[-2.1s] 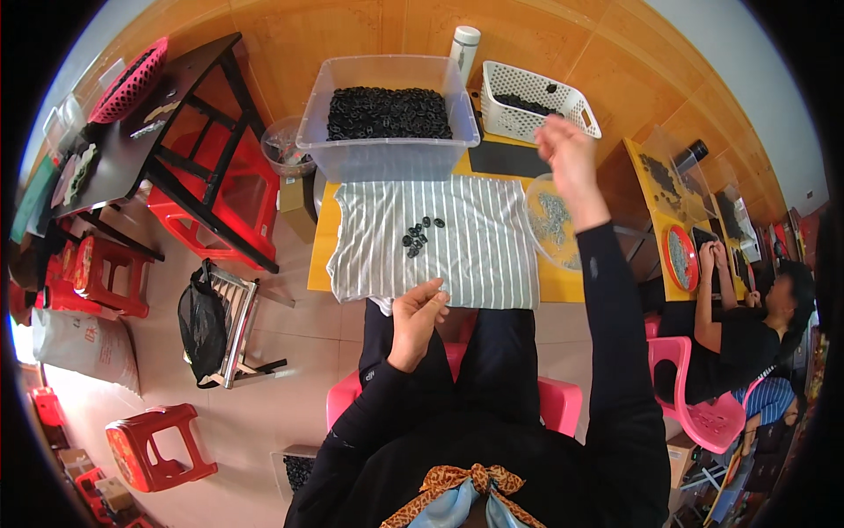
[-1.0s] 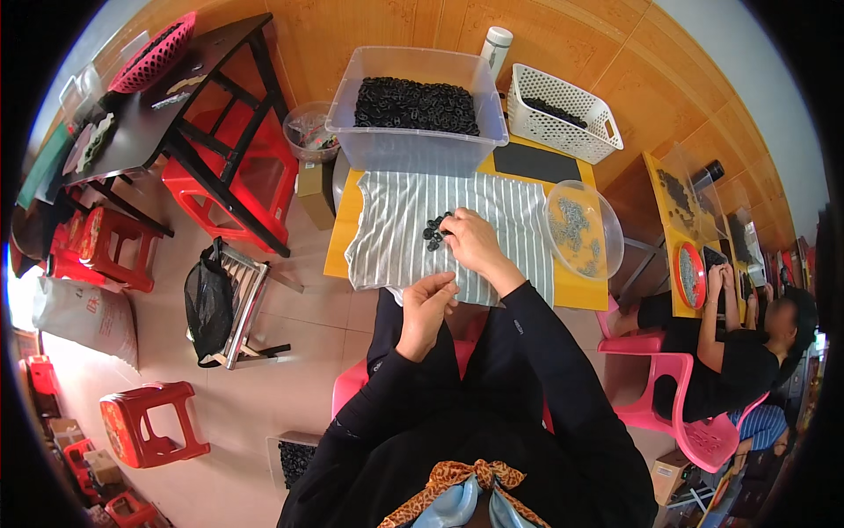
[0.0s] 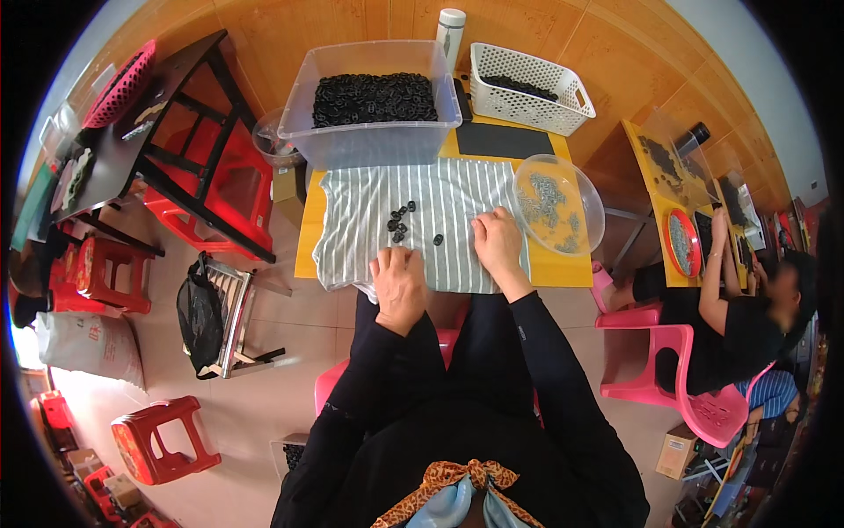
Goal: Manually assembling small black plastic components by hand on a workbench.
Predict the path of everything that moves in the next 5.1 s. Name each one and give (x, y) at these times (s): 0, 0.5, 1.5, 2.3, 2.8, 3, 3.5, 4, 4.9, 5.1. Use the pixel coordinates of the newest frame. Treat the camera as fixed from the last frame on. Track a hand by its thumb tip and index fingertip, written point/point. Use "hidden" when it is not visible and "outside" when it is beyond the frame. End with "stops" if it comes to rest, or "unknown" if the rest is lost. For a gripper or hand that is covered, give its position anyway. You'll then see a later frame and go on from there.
small black plastic piece: (422, 268) (415, 262) (434, 272) (434, 274) (433, 271) (427, 269) (431, 277) (438, 281) stops
black oval plastic cap: (438, 239) (438, 239) (438, 239) (438, 239) (438, 239) (434, 241) (448, 250) (439, 268) stops
left hand: (416, 266)/(417, 259) (413, 267)/(415, 257) (429, 274)/(433, 267) (429, 276)/(434, 268) (427, 273)/(430, 266) (422, 270)/(425, 266) (426, 276)/(428, 267) (432, 284)/(437, 261) stops
right hand: (476, 224)/(479, 226) (473, 225)/(475, 224) (442, 268)/(438, 255) (442, 267)/(437, 258) (454, 250)/(444, 238) (444, 240)/(439, 234) (452, 247)/(448, 245) (444, 261)/(440, 262) stops

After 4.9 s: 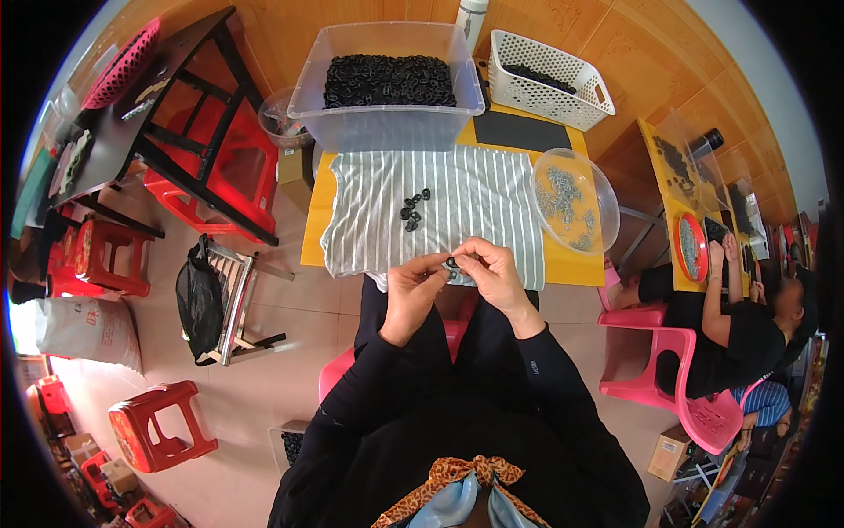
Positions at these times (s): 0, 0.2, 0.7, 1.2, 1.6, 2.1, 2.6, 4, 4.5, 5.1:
black oval plastic cap: (451, 263) (451, 262) (451, 262) (456, 265) (459, 268) (462, 271) (467, 279) hidden hidden hidden
left hand: (447, 273)/(449, 257) (447, 273)/(449, 258) (445, 269)/(448, 254) (450, 271)/(454, 257) (452, 275)/(454, 261) (454, 277)/(456, 266) (445, 270)/(440, 246) outside outside outside
right hand: (458, 258)/(455, 259) (459, 259)/(456, 260) (454, 272)/(452, 260) (458, 273)/(458, 258) (461, 276)/(461, 260) (465, 277)/(464, 263) (477, 275)/(471, 264) (476, 321)/(471, 318) (482, 308)/(479, 304) (425, 219)/(424, 216)

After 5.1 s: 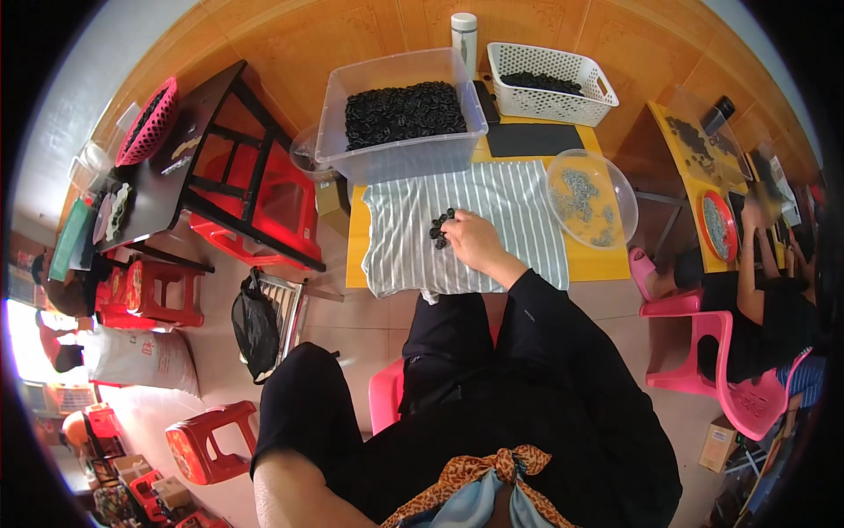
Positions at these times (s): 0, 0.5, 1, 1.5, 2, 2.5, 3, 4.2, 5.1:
small black plastic piece: hidden (458, 255) (477, 275) (475, 274) (486, 280) (486, 283) (484, 284) (436, 289) (479, 271)
black oval plastic cap: hidden (448, 213) (448, 213) (448, 213) (448, 213) (448, 213) (448, 213) (450, 213) (486, 228)
left hand: outside (440, 269)/(439, 259) (473, 272)/(475, 266) (470, 277)/(472, 265) (481, 281)/(482, 264) (481, 283)/(481, 266) (482, 286)/(483, 272) (430, 288)/(431, 277) (473, 272)/(475, 257)
right hand: (451, 235)/(450, 233) (463, 255)/(465, 257) (510, 229)/(510, 228) (502, 236)/(499, 234) (495, 276)/(490, 267) (495, 276)/(489, 262) (492, 280)/(482, 270) (454, 217)/(452, 207) (511, 249)/(510, 247)

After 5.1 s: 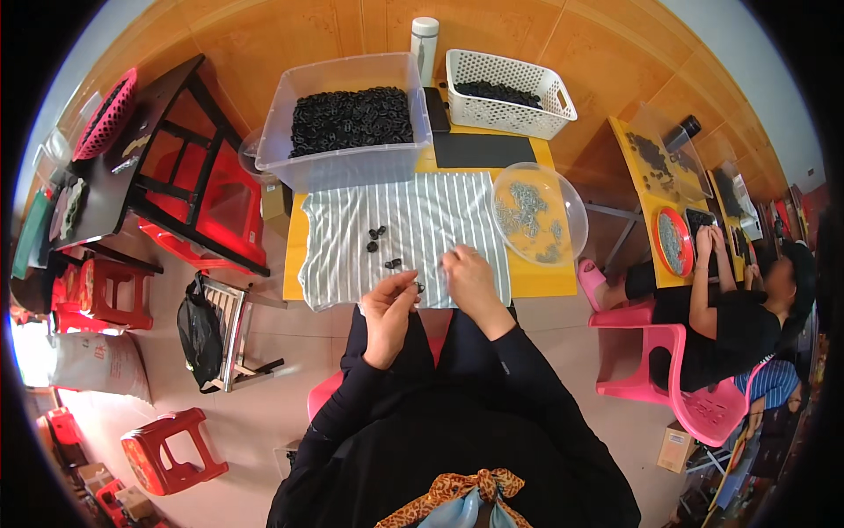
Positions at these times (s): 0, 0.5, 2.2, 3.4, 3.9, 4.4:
small black plastic piece: (419, 288) (423, 290) (432, 298) (432, 289) (439, 297) (442, 303)
black oval plastic cap: (430, 243) (452, 254) (429, 289) (431, 286) (439, 296) (442, 302)
left hand: (413, 288)/(416, 273) (417, 290)/(419, 280) (428, 298)/(428, 279) (426, 294)/(426, 278) (434, 304)/(435, 288) unknown
right hand: (455, 265)/(454, 264) (462, 259)/(455, 247) (438, 287)/(437, 284) (436, 294)/(435, 281) (444, 304)/(445, 289) (446, 309)/(449, 299)

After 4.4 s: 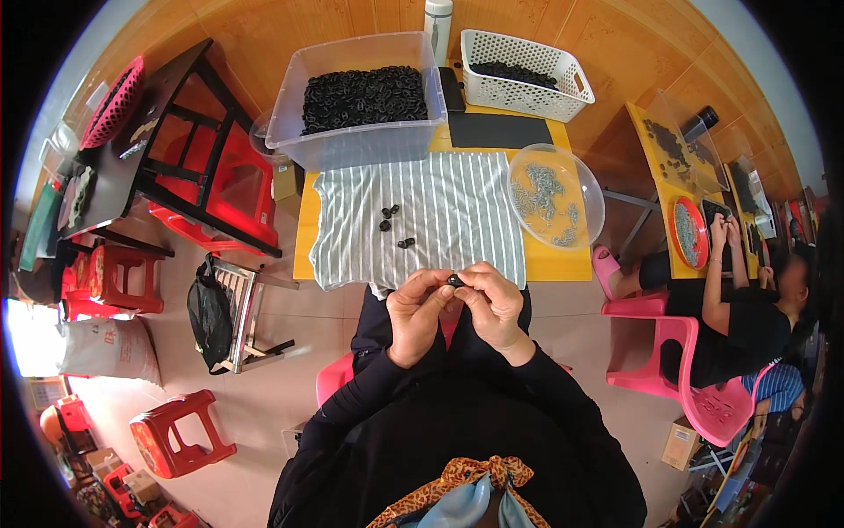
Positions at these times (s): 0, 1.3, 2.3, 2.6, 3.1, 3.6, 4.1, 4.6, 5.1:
small black plastic piece: (402, 244) (402, 244) (440, 257) (433, 258) (423, 264) (435, 267) (434, 272) (395, 276) (393, 273)
black oval plastic cap: (385, 226) (385, 226) (385, 226) (385, 226) (385, 226) (385, 226) (385, 226) (385, 225) (430, 225)
right hand: (459, 287)/(463, 277) (426, 228)/(422, 222) (454, 250)/(447, 249) (460, 224)/(457, 222) (460, 218)/(459, 220) (447, 261)/(445, 264) (440, 265)/(444, 266) (403, 226)/(399, 224) (428, 227)/(431, 225)

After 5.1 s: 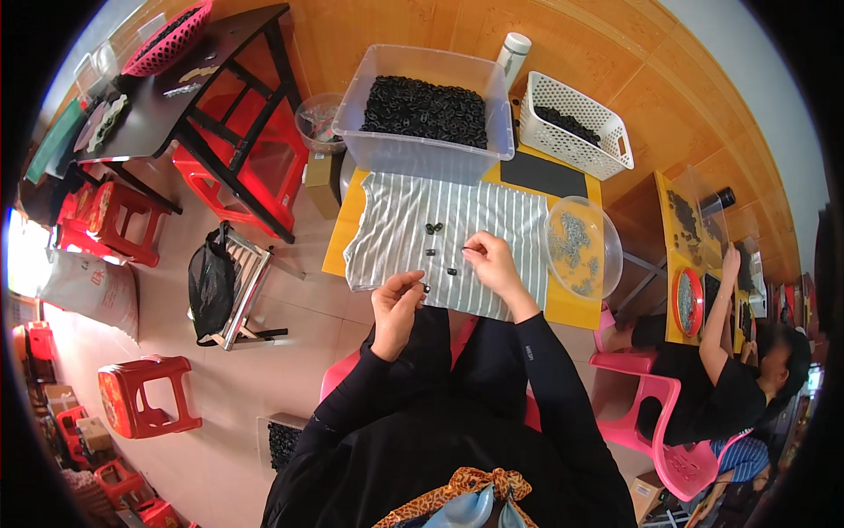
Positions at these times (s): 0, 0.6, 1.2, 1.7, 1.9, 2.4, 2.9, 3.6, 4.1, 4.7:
small black plastic piece: (426, 288) (475, 291) (464, 295) (469, 292) (471, 297) (477, 301) stops
black oval plastic cap: (466, 249) (485, 278) (493, 274) (498, 272) (491, 279) (484, 286) (480, 288) (480, 289) (484, 294) (482, 296)
left hand: (419, 286)/(422, 274) (471, 288)/(477, 270) (459, 292)/(464, 276) (463, 290)/(467, 281) (467, 294)/(472, 283) (474, 298)/(480, 281) (473, 296)/(479, 281) (471, 293)/(476, 278) (477, 301)/(482, 285) (474, 304)/(477, 285)
right hand: (462, 251)/(465, 250) (493, 276)/(490, 272) (493, 273)/(496, 273) (501, 274)/(502, 272) (496, 280)/(496, 279) (493, 285)/(490, 284) (489, 287)/(486, 285) (480, 301)/(485, 285) (487, 303)/(490, 291) (490, 300)/(489, 291)

